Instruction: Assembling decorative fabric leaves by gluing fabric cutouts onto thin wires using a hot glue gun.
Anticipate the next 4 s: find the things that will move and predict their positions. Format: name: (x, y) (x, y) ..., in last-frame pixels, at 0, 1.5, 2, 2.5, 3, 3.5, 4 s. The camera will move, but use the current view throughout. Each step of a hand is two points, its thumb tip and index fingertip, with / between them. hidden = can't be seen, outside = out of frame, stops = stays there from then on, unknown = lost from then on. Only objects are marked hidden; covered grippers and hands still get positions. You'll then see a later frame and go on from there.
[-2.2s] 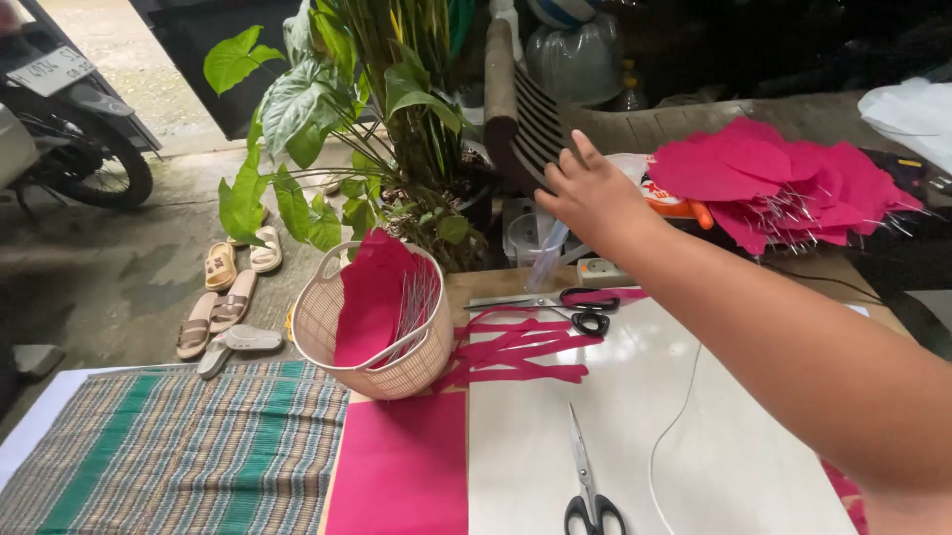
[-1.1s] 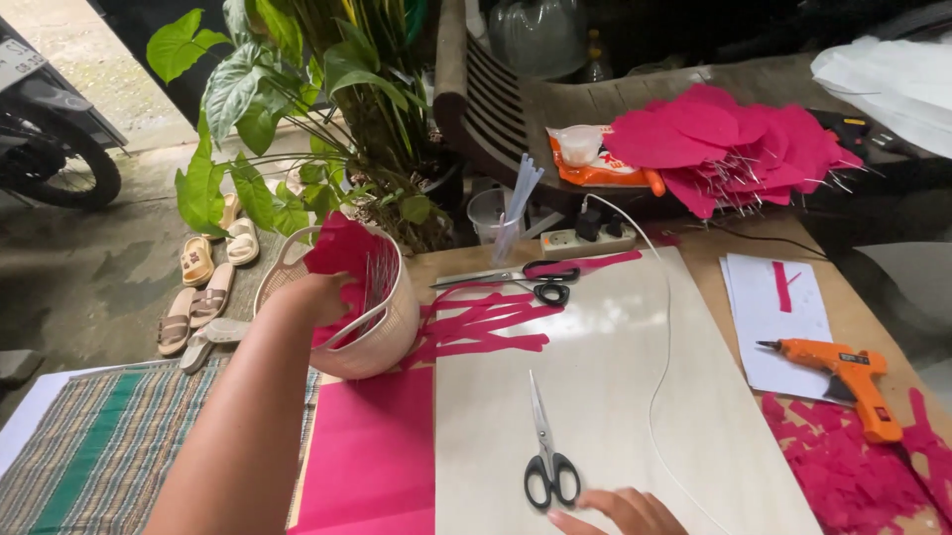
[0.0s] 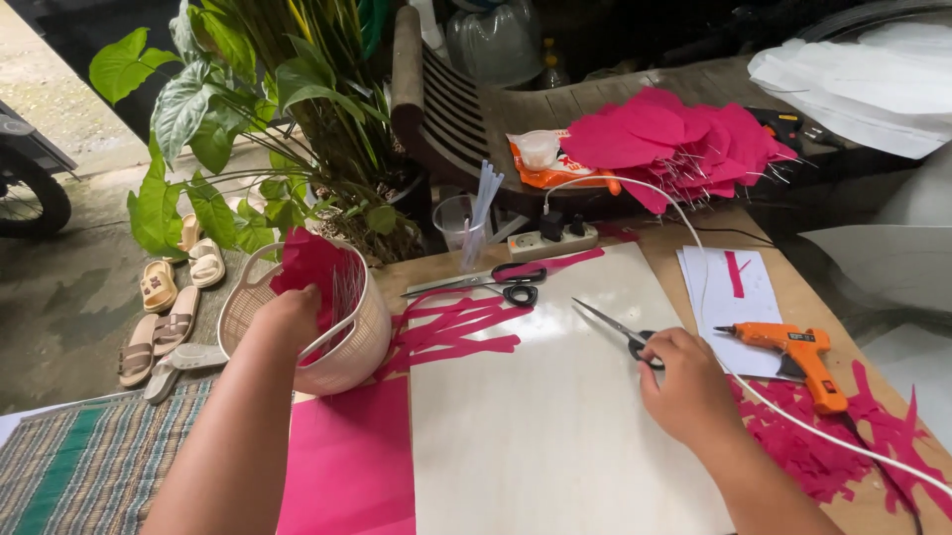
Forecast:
small black-handled scissors: (628, 334) (597, 278) stops
pink fabric leaf cutout: hidden (282, 234) (299, 283) (397, 357) (497, 443) (499, 436) (499, 436)
left hand: (317, 327)/(315, 303) (258, 254)/(245, 218) (273, 299)/(294, 252) (405, 372)/(406, 344) (504, 503)/(506, 477) outside/(493, 515) (454, 534)/(460, 516)

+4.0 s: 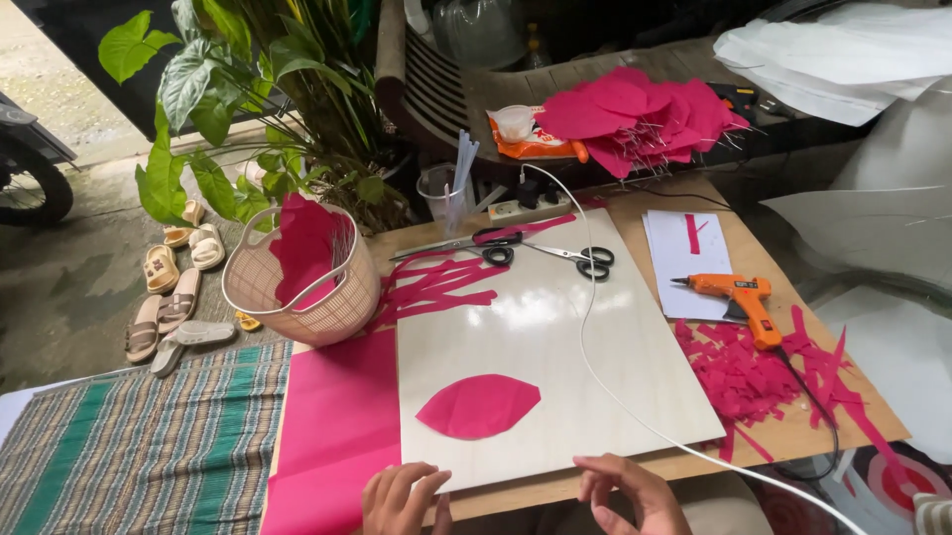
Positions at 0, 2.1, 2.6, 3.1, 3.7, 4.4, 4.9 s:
thin metal wire: hidden hidden hidden (388, 283) (503, 434) (493, 448) (501, 452)
left hand: (439, 496)/(444, 479) (336, 245)/(336, 239) (300, 211)/(301, 205) (301, 269)/(287, 267) (410, 430)/(400, 423) (413, 431)/(407, 434) (432, 444)/(426, 440)

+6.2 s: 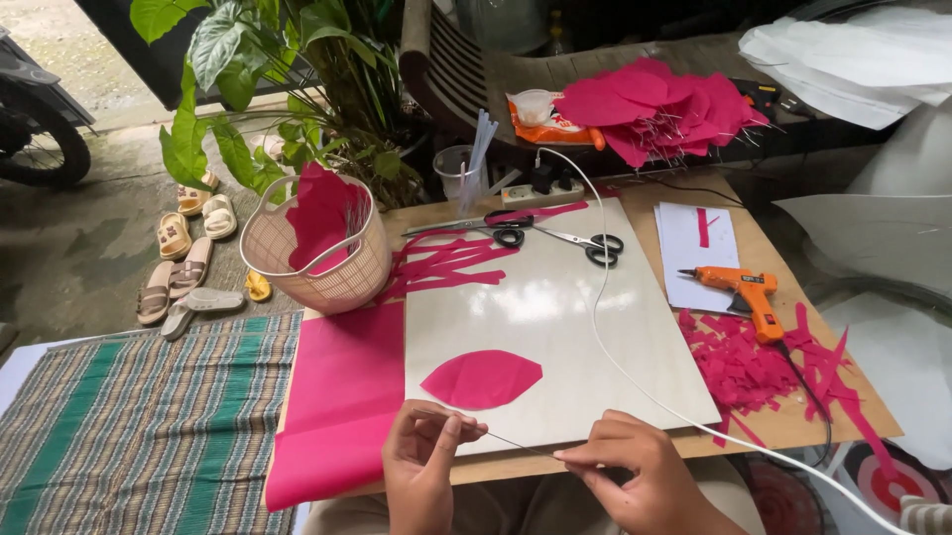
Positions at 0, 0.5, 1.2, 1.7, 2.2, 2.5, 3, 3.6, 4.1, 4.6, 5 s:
pink fabric leaf cutout: (482, 379) (482, 379) (482, 377) (496, 351) (502, 358) (501, 360) (500, 361) (504, 358) (506, 355) stops
thin metal wire: (509, 441) (514, 426) (520, 378) (527, 370) (532, 369) (532, 369) (532, 370) (534, 379) (549, 387) (555, 393) (555, 394)
left hand: (457, 421)/(454, 421) (464, 424)/(459, 421) (491, 447)/(481, 411) (519, 417)/(508, 364) (520, 410)/(506, 365) (520, 410)/(503, 366) (520, 404)/(501, 360) (517, 392)/(507, 359) (546, 388)/(513, 366) (554, 391)/(520, 369) (554, 394)/(521, 372)
right hand: (579, 474)/(558, 466) (589, 445)/(573, 440) (570, 389)/(563, 390) (572, 390)/(562, 384) (573, 388)/(567, 383) (569, 392)/(563, 388) (570, 395)/(560, 386) (574, 408)/(557, 396) (588, 430)/(570, 405) (773, 330)/(788, 317) (765, 314)/(775, 322)

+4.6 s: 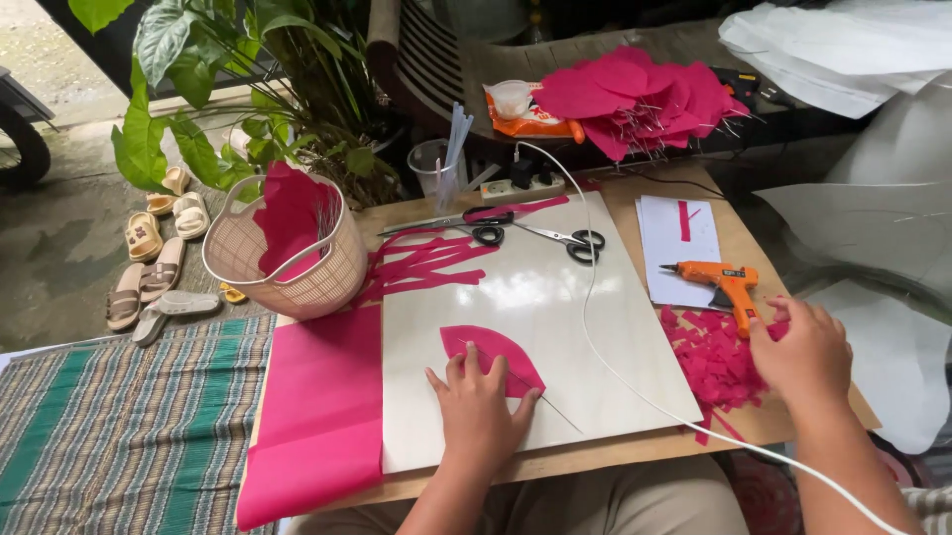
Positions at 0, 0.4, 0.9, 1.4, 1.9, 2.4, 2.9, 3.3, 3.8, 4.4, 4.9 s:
thin metal wire: (538, 394) (539, 394) (539, 393) (522, 402) (509, 409) (508, 405) stops
orange hot glue gun: (726, 279) (729, 278) (748, 262) (673, 319) (565, 354) (540, 312) (510, 320) (505, 318) (505, 319) (511, 314) (513, 315)
left hand: (537, 392)/(502, 369) (537, 395)/(504, 372) (535, 392)/(503, 370) (518, 404)/(492, 372) (507, 407)/(485, 373) (509, 402)/(484, 368) (506, 401)/(480, 364) (506, 400)/(480, 364) (505, 401)/(480, 364) (503, 398)/(478, 360) (496, 389)/(478, 360)
right hand: (756, 325)/(771, 311) (749, 308)/(759, 315) (759, 298)/(758, 293) (676, 357)/(683, 378) (576, 374)/(567, 385) (546, 334)/(527, 341) (517, 341)/(515, 358) (513, 341)/(515, 360) (512, 341)/(517, 356) (517, 334)/(516, 356) (519, 335)/(514, 355)

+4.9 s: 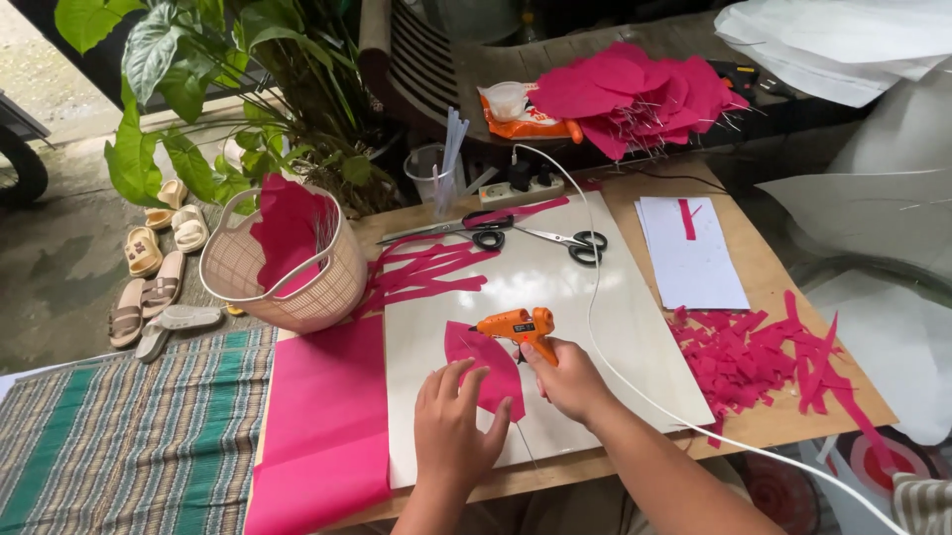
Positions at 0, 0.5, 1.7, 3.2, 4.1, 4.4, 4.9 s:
orange hot glue gun: (521, 327) (523, 335) (525, 336) (544, 369) (549, 367) stops
translucent glue stick: hidden hidden (441, 99) (702, 299) (668, 330) (670, 309) (673, 328)
left hand: (506, 402)/(486, 373) (470, 266)/(455, 255) (430, 54)/(427, 63) (687, 309)/(687, 296) (608, 335)/(600, 340) (611, 324)/(603, 331) (598, 334)/(603, 337)

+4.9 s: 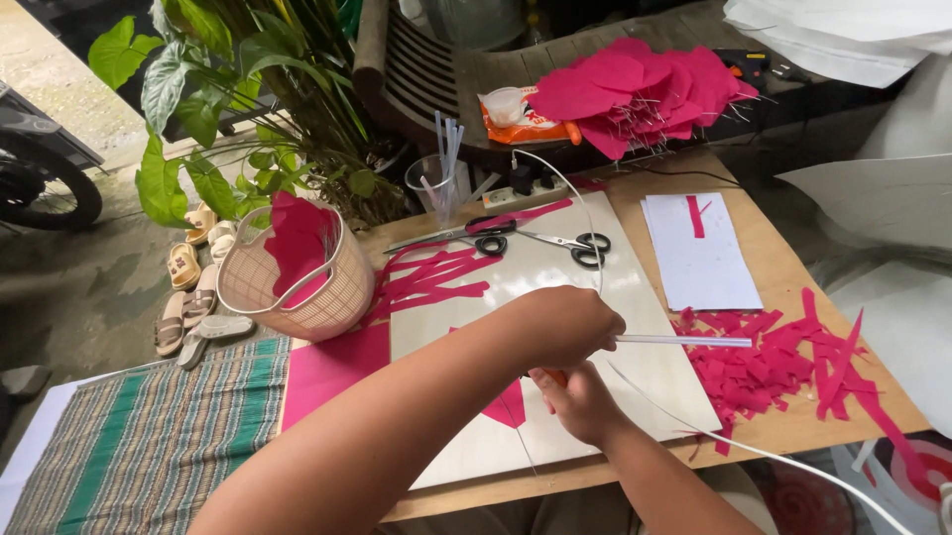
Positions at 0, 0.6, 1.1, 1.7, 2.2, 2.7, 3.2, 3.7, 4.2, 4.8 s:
pink fabric leaf cutout: (506, 404) (506, 404) (506, 404) (506, 404) (506, 404) (482, 381) stops
orange hot glue gun: (553, 376) (549, 373) (550, 372) (552, 370) (520, 335) (503, 337) stops
translucent glue stick: (672, 340) (658, 333) (658, 329) (652, 327) (644, 318) (618, 315) stops
left hand: (594, 348)/(600, 350) (601, 343)/(595, 338) (591, 340)/(593, 337) (589, 340)/(590, 337) (494, 376)/(485, 370) (494, 428)/(482, 386) stops
right hand: (535, 372)/(533, 377) (530, 365)/(546, 396) (529, 363)/(548, 396) (532, 363)/(547, 395) (526, 356)/(526, 375) (511, 359)/(511, 370) stops

